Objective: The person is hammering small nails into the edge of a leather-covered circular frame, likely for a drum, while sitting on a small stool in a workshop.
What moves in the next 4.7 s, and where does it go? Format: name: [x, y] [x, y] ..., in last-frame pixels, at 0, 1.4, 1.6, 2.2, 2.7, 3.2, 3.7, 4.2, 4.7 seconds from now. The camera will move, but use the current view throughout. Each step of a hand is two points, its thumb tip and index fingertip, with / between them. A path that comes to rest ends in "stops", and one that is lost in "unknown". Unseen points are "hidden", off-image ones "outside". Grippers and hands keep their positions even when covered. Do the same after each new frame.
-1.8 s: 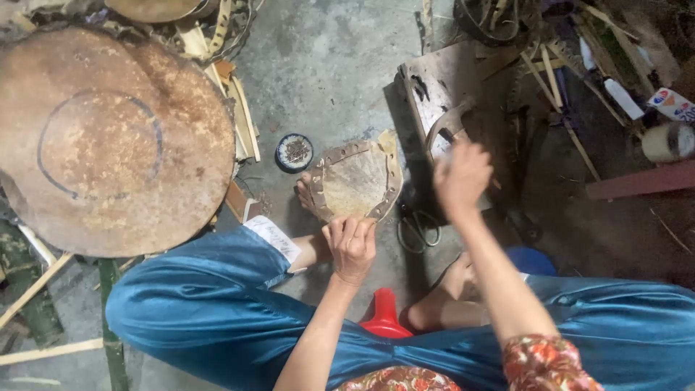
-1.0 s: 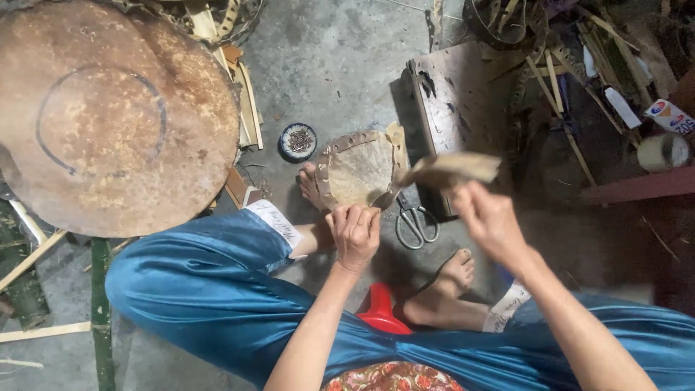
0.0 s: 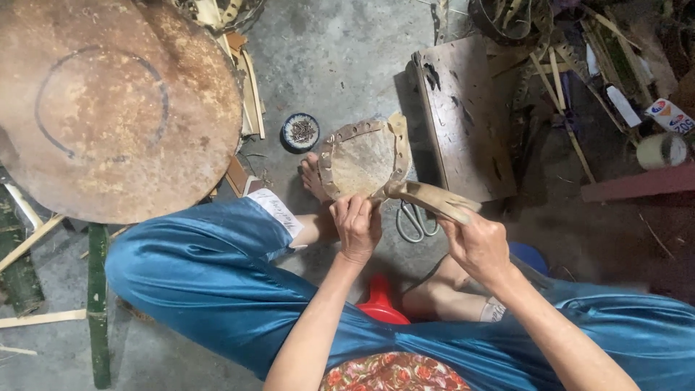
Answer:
claw hammer with wooden handle: [456, 215] [445, 216] [454, 208] [484, 185] [491, 171] [499, 180] stops
perforated leather strip: [401, 163] [397, 162] [397, 163] [399, 163] [399, 165] [397, 164] [392, 160] [401, 163] [473, 143]
left hand: [378, 202]/[375, 211] [378, 200]/[375, 210] [378, 201]/[373, 211] [376, 200]/[374, 202] [358, 196]/[356, 198] [358, 193]/[356, 196] [359, 192]/[357, 195] [349, 194]/[349, 195] [344, 190]/[345, 185]
right hand: [438, 215]/[449, 225] [430, 222]/[439, 225] [440, 216]/[444, 221] [467, 189]/[473, 195] [480, 171]/[492, 168] [378, 198]/[384, 205] [376, 195]/[382, 206] [388, 180]/[387, 172] [447, 152]/[448, 152]

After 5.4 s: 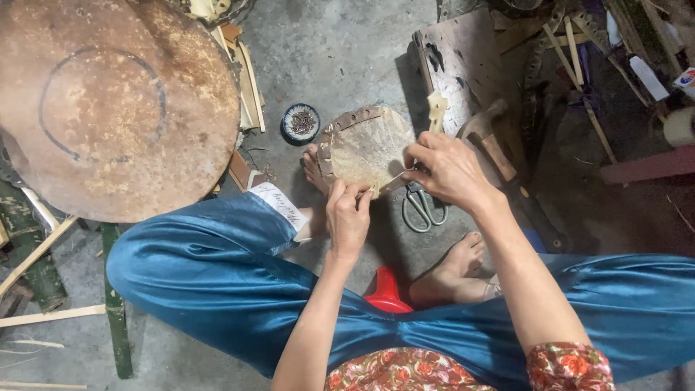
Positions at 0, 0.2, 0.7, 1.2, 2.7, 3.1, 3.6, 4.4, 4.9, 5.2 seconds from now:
perforated leather strip: [428, 147] [413, 147] [406, 143] [407, 136] [403, 148] stops
right hand: [408, 176]/[414, 169] [396, 178]/[403, 171] [391, 176]/[397, 171] [389, 176]/[397, 171] [393, 150]/[399, 139] [409, 159]/[414, 154] [408, 159]/[412, 155] [408, 157]/[410, 159] [426, 198]/[427, 198] [435, 180]/[431, 180]

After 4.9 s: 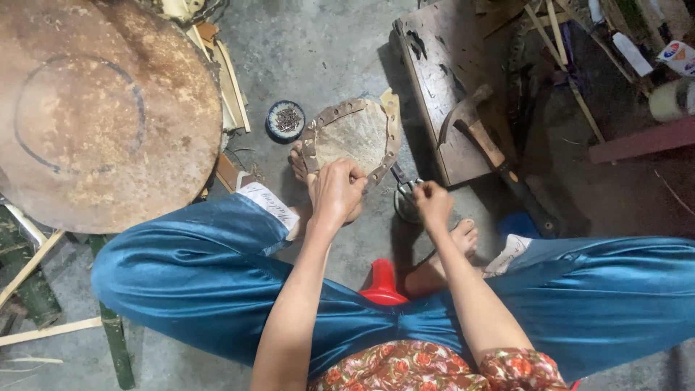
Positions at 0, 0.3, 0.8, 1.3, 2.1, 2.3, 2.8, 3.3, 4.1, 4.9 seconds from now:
large metal scissors: [405, 187] [405, 187] [406, 186] [404, 190] [521, 170] [491, 219] [440, 236] [455, 226] [454, 214] [415, 192]
perforated leather strip: [392, 146] [392, 143] [377, 134] [387, 130] [366, 184] [354, 185] [354, 190] [361, 204] [377, 208] [346, 135]
left hand: [364, 181]/[363, 181] [365, 181]/[365, 178] [359, 171]/[359, 165] [361, 168]/[360, 164] [407, 196]/[400, 189] [391, 186]/[399, 192] [390, 186]/[401, 203] [408, 199]/[410, 201] [421, 204]/[427, 221] [373, 174]/[362, 184]
right hand: [417, 188]/[418, 188] [423, 170]/[419, 170] [409, 215]/[420, 203] [409, 217]/[421, 208] [427, 195]/[436, 189] [440, 241]/[430, 213] [412, 268]/[406, 211] [429, 250]/[414, 252] [424, 228]/[420, 250] [414, 200]/[431, 205]

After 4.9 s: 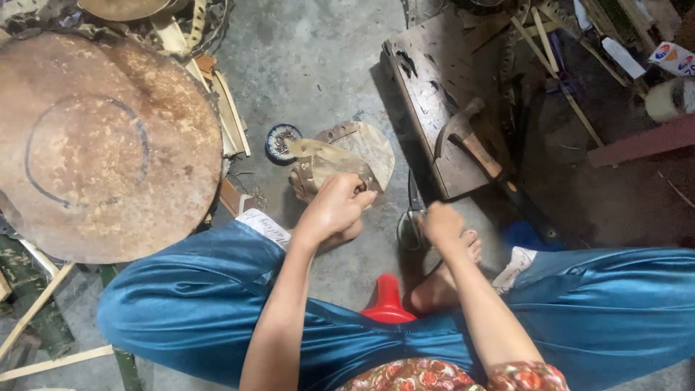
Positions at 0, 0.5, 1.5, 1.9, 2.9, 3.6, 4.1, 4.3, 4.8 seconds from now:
large metal scissors: [415, 210] [396, 219] stops
perforated leather strip: [342, 160] [413, 158] [392, 164] stops
left hand: [370, 195]/[360, 206] [348, 186]/[362, 188] [351, 193]/[355, 193] [349, 192]/[355, 189] [362, 200]/[358, 199] stops
right hand: [416, 215]/[433, 218] [406, 168]/[408, 166] [387, 175]/[400, 162] [386, 176]/[399, 163] [385, 175]/[398, 160] stops

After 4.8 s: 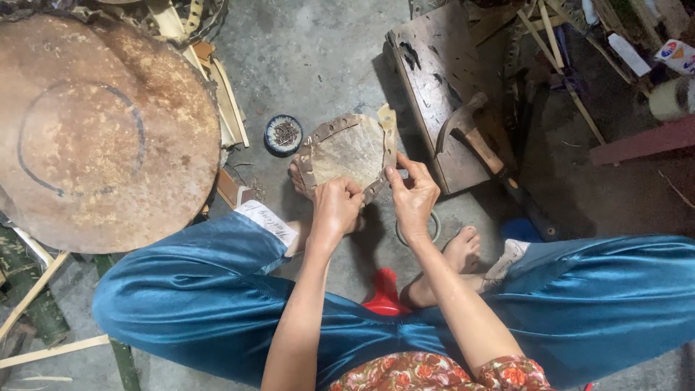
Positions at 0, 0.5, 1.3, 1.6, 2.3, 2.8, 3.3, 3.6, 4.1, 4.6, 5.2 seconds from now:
large metal scissors: [404, 222] [404, 222] [404, 222] [411, 213] [429, 257] [420, 269] [417, 267] [416, 256] [419, 257] [422, 255] [429, 255]
perforated leather strip: [389, 155] [388, 156] [390, 157] [392, 154] [387, 152] [368, 138] [390, 138] [402, 138] [406, 141] [406, 142] [412, 151]
left hand: [362, 197]/[361, 193] [361, 195]/[361, 194] [360, 197]/[361, 195] [362, 197]/[361, 196] [361, 199]/[359, 199] [364, 191]/[363, 191] [388, 203]/[388, 200] [394, 205]/[394, 197] [399, 207]/[398, 202] [402, 210]/[400, 206] [410, 218]/[411, 214]
right hand: [387, 168]/[396, 153] [387, 168]/[396, 153] [421, 201]/[422, 201] [411, 235]/[425, 223] [410, 249]/[419, 240] [412, 256]/[409, 260] [405, 284]/[404, 255] [398, 277]/[404, 248] [400, 259]/[411, 266] [404, 259]/[418, 258] [411, 249]/[429, 265]

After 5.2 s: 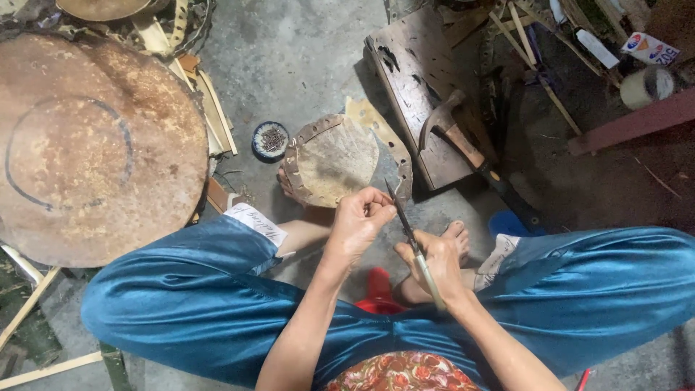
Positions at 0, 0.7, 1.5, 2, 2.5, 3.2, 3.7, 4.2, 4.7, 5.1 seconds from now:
large metal scissors: [412, 239] [418, 244] [456, 133] [459, 117] stops
perforated leather strip: [397, 149] [376, 157] [371, 120] [367, 97] [363, 116] [372, 138] [384, 170] [391, 151] [374, 154] [373, 152]
left hand: [396, 210]/[396, 206] [400, 216]/[399, 211] [323, 212]/[330, 191] [292, 185]/[277, 176] [275, 184]/[275, 184] [320, 189]/[333, 190] [363, 229]/[358, 224] [309, 196]/[314, 184] [315, 193]/[315, 190] [326, 193]/[326, 190]
right hand: [398, 241]/[417, 256] [404, 245]/[427, 258] [454, 136]/[475, 123] [384, 104]/[383, 103] [376, 113]/[375, 103] [392, 161]/[376, 156] [426, 199]/[444, 163] [397, 150]/[398, 148] [378, 157]/[381, 150] [379, 152]/[382, 146]

